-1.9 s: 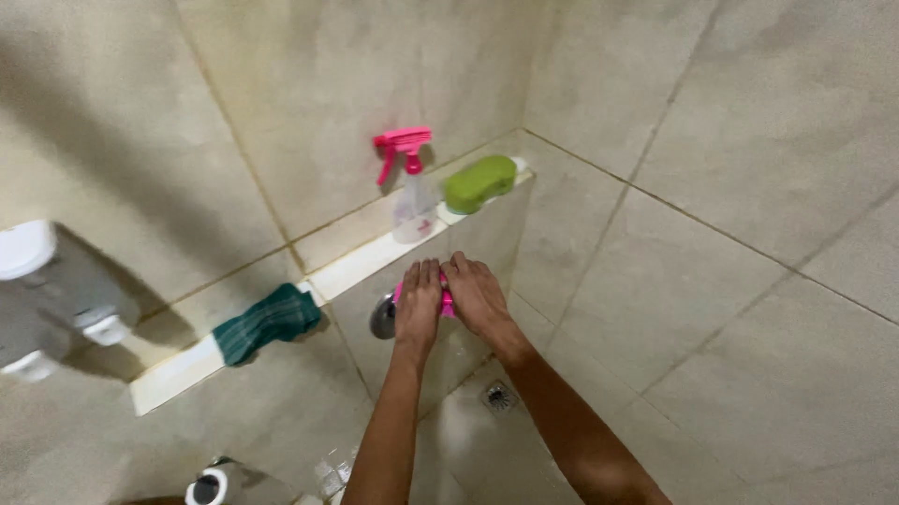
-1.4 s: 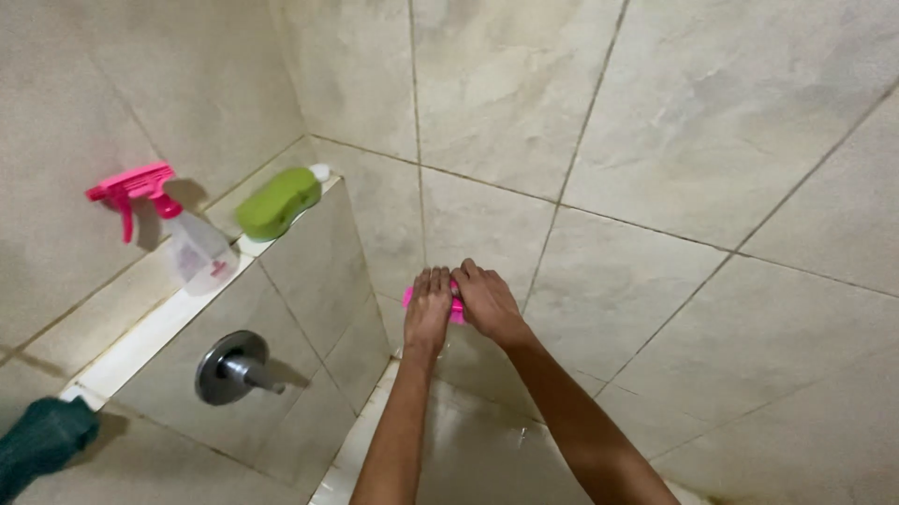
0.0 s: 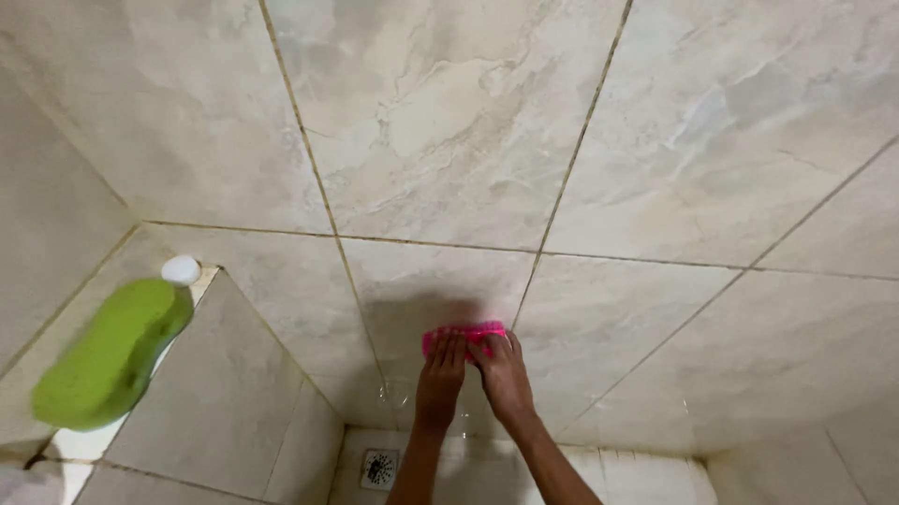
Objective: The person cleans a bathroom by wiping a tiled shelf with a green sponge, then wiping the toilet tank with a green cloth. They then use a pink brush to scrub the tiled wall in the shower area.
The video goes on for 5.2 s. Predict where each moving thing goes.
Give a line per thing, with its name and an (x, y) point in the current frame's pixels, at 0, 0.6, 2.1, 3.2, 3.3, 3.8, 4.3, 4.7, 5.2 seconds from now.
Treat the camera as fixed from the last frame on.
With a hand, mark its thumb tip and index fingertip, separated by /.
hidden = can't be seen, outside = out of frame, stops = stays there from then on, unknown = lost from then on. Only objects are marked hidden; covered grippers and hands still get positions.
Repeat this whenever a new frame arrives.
pink scrub brush: (465, 342) (487, 319) (450, 370) (448, 375) (436, 376) (439, 378) (464, 374) (411, 369) (484, 372)
left hand: (458, 370)/(459, 337) (473, 350)/(478, 317) (443, 382)/(444, 363) (439, 385)/(441, 366) (428, 386)/(427, 367) (431, 385)/(431, 365) (457, 384)/(461, 365) (393, 382)/(398, 357) (479, 381)/(483, 363)
right hand: (478, 362)/(469, 341) (501, 351)/(486, 333) (449, 385)/(451, 370) (448, 393)/(449, 377) (435, 394)/(436, 377) (441, 395)/(439, 381) (467, 389)/(467, 375) (409, 386)/(407, 371) (490, 389)/(490, 374)

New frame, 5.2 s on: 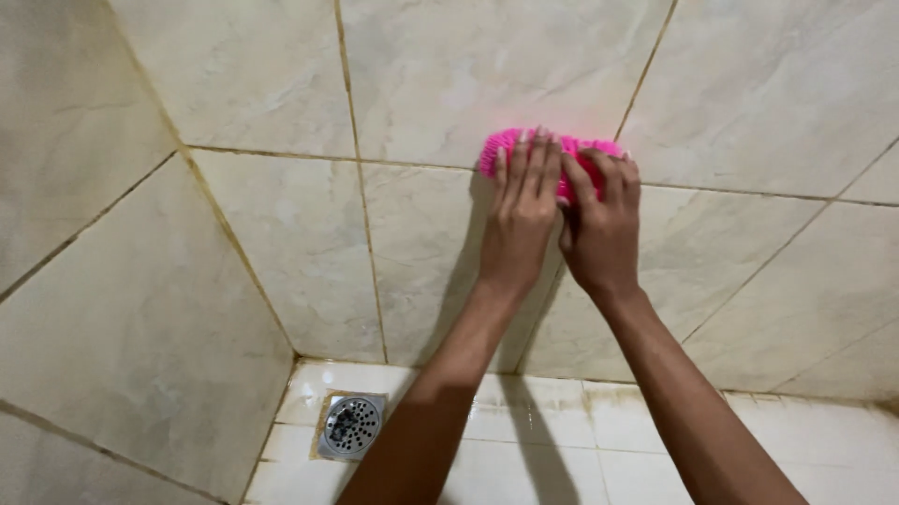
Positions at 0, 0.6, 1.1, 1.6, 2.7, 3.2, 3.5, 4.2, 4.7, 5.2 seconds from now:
pink scrub brush: (553, 164) (414, 159) (508, 162) (418, 159) (486, 169) (417, 169) (515, 161) (427, 152) (553, 140) (453, 136)
left hand: (539, 197)/(552, 139) (386, 201)/(388, 132) (491, 194)/(498, 133) (395, 193)/(392, 133) (463, 213)/(465, 144) (388, 220)/(382, 146) (480, 213)/(505, 134) (408, 195)/(391, 127) (515, 191)/(549, 106) (425, 183)/(430, 106)
right hand: (564, 202)/(568, 156) (415, 191)/(408, 148) (516, 198)/(515, 153) (419, 194)/(417, 148) (489, 203)/(501, 151) (414, 202)/(415, 153) (527, 197)/(532, 147) (427, 191)/(423, 139) (572, 183)/(583, 123) (462, 173)/(459, 125)

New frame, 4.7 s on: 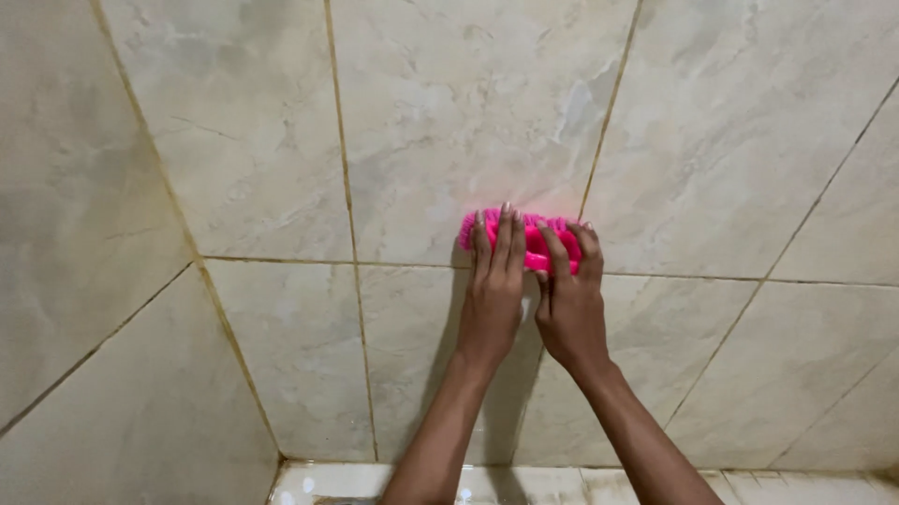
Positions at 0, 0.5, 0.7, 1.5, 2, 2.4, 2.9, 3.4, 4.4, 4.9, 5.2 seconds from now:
pink scrub brush: (523, 240) (440, 239) (427, 234) (467, 220) (475, 221) (502, 223) (456, 230) (518, 226) (489, 217) (441, 216) (476, 219)
left hand: (494, 282)/(517, 215) (417, 277)/(420, 217) (409, 267)/(404, 210) (455, 259)/(455, 197) (485, 247)/(456, 195) (503, 255)/(494, 196) (447, 261)/(431, 204) (510, 262)/(514, 201) (496, 245)/(480, 187) (441, 244)/(437, 188) (465, 262)/(482, 192)
right hand: (542, 273)/(545, 227) (449, 269)/(445, 231) (434, 266)/(429, 229) (477, 258)/(478, 207) (483, 249)/(496, 210) (512, 254)/(521, 213) (460, 261)/(455, 222) (531, 256)/(539, 217) (494, 239)/(518, 187) (451, 243)/(454, 196) (500, 249)/(501, 200)

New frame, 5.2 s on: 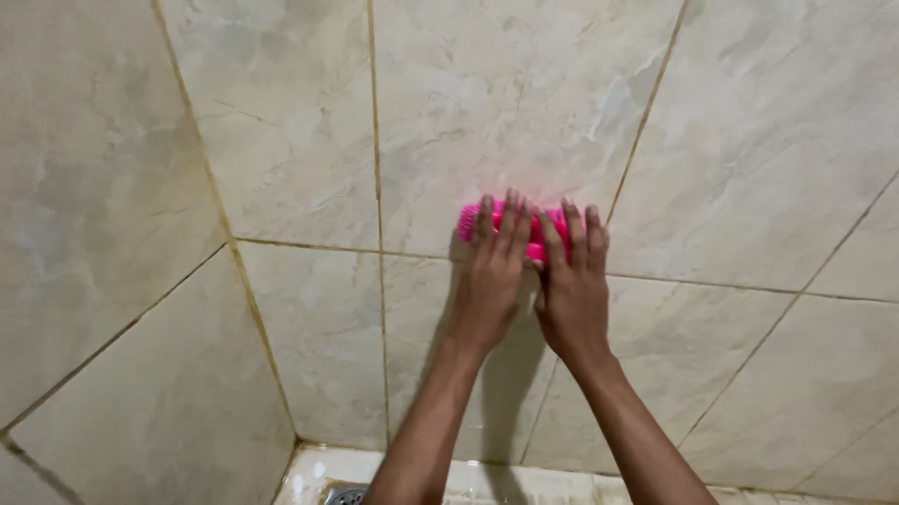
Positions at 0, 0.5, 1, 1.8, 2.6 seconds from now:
pink scrub brush: (518, 230) (508, 228) (428, 142) hidden hidden
left hand: (505, 271)/(526, 204) (511, 244)/(521, 188) (427, 152)/(427, 79) unknown
right hand: (540, 261)/(545, 213) (552, 270)/(537, 214) (488, 150)/(463, 65) unknown

